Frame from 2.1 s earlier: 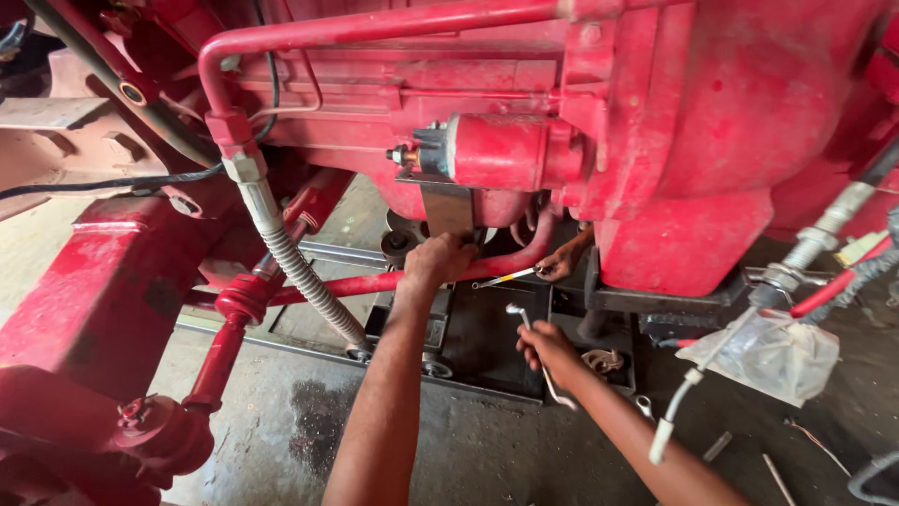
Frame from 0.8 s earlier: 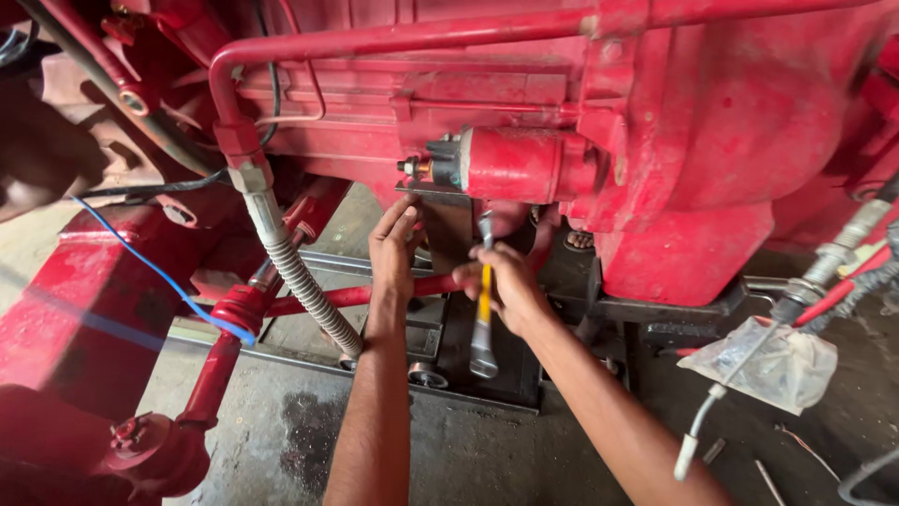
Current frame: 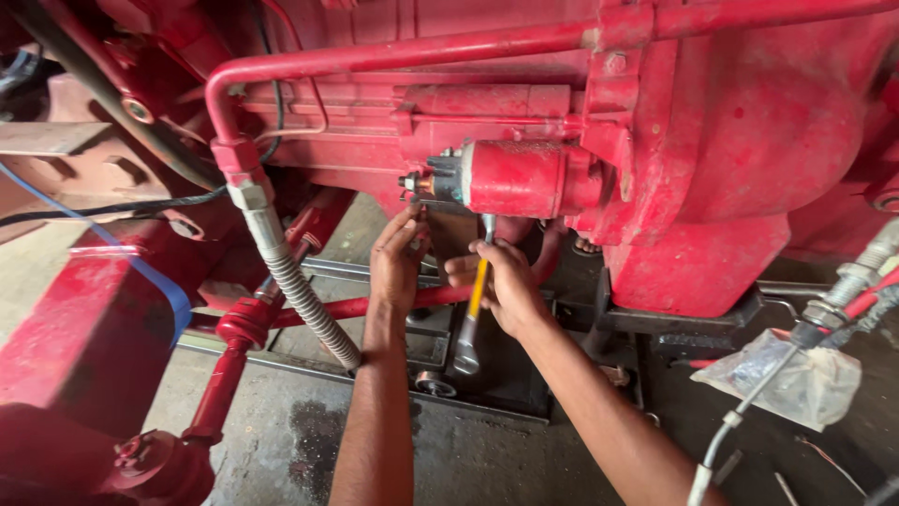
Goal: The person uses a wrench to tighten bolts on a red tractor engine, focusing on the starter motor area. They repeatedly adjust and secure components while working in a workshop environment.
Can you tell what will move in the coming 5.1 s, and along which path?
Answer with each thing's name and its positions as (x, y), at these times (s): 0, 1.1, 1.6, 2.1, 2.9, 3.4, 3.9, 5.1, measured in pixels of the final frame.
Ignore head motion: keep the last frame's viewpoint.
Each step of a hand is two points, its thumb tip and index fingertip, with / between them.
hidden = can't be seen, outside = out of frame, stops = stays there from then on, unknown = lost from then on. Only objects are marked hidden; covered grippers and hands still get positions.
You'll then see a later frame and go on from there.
ring wrench with yellow grip: (478, 288) (526, 291) (437, 274) (471, 289) (447, 278) (462, 285) (494, 297) (436, 267)
right hand: (484, 250)/(472, 255) (499, 239)/(484, 246) (465, 239)/(458, 243) (480, 251)/(474, 254) (477, 243)/(471, 246) (479, 249)/(472, 251) (494, 254)/(483, 261) (464, 244)/(465, 248)

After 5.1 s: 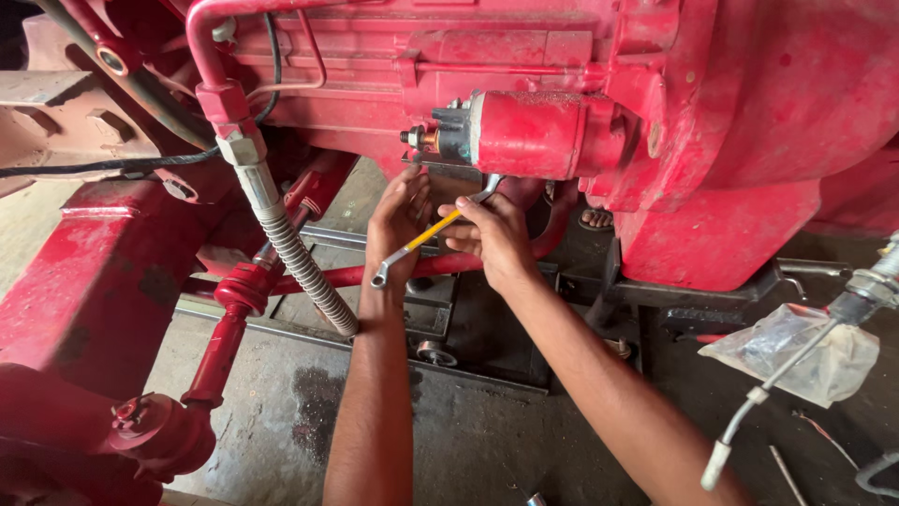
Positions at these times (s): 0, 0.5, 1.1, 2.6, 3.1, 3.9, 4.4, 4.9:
ring wrench with yellow grip: (435, 229) (487, 257) (443, 236) (465, 248) (510, 240) (541, 240) (435, 227) (462, 245)
right hand: (465, 204)/(466, 208) (491, 198)/(485, 205) (477, 198)/(468, 202) (476, 203)/(466, 216) (493, 188)/(475, 202) (506, 196)/(493, 207) (468, 196)/(459, 202) (477, 208)/(469, 216)

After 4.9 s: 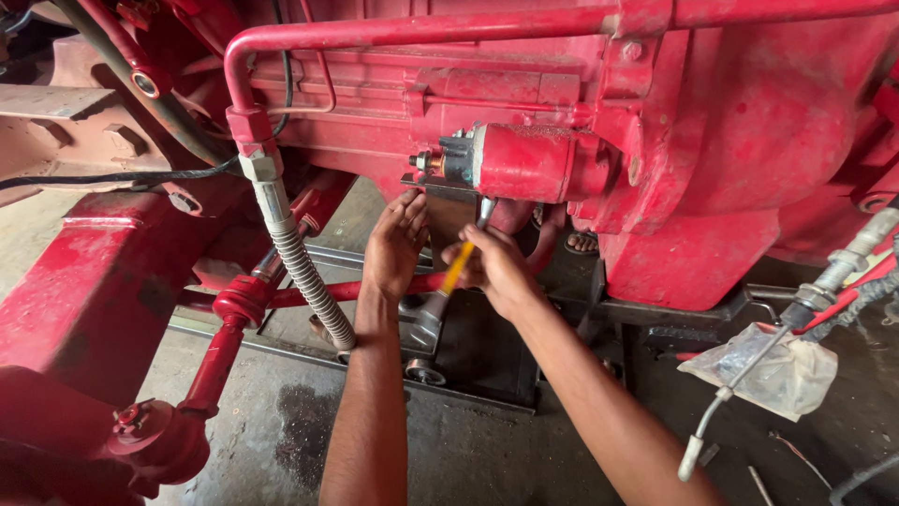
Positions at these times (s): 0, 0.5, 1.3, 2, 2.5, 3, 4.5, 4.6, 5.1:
ring wrench with yellow grip: (457, 267) (428, 247) (419, 243) (490, 269) (430, 255) (460, 264) (465, 282) (449, 282) (413, 248)
left hand: (399, 209)/(410, 194) (394, 209)/(409, 193) (387, 209)/(400, 191) (387, 206)/(398, 192) (373, 217)/(381, 214) (364, 216)/(372, 216) (358, 217)/(370, 215) (354, 219)/(367, 214) (326, 219)/(336, 208)
right hand: (472, 233)/(464, 241) (459, 220)/(456, 222) (453, 211)/(445, 212) (481, 247)/(471, 248) (428, 233)/(424, 232) (453, 242)/(448, 246) (458, 255)/(456, 251) (448, 255)/(449, 250) (423, 225)/(423, 223)

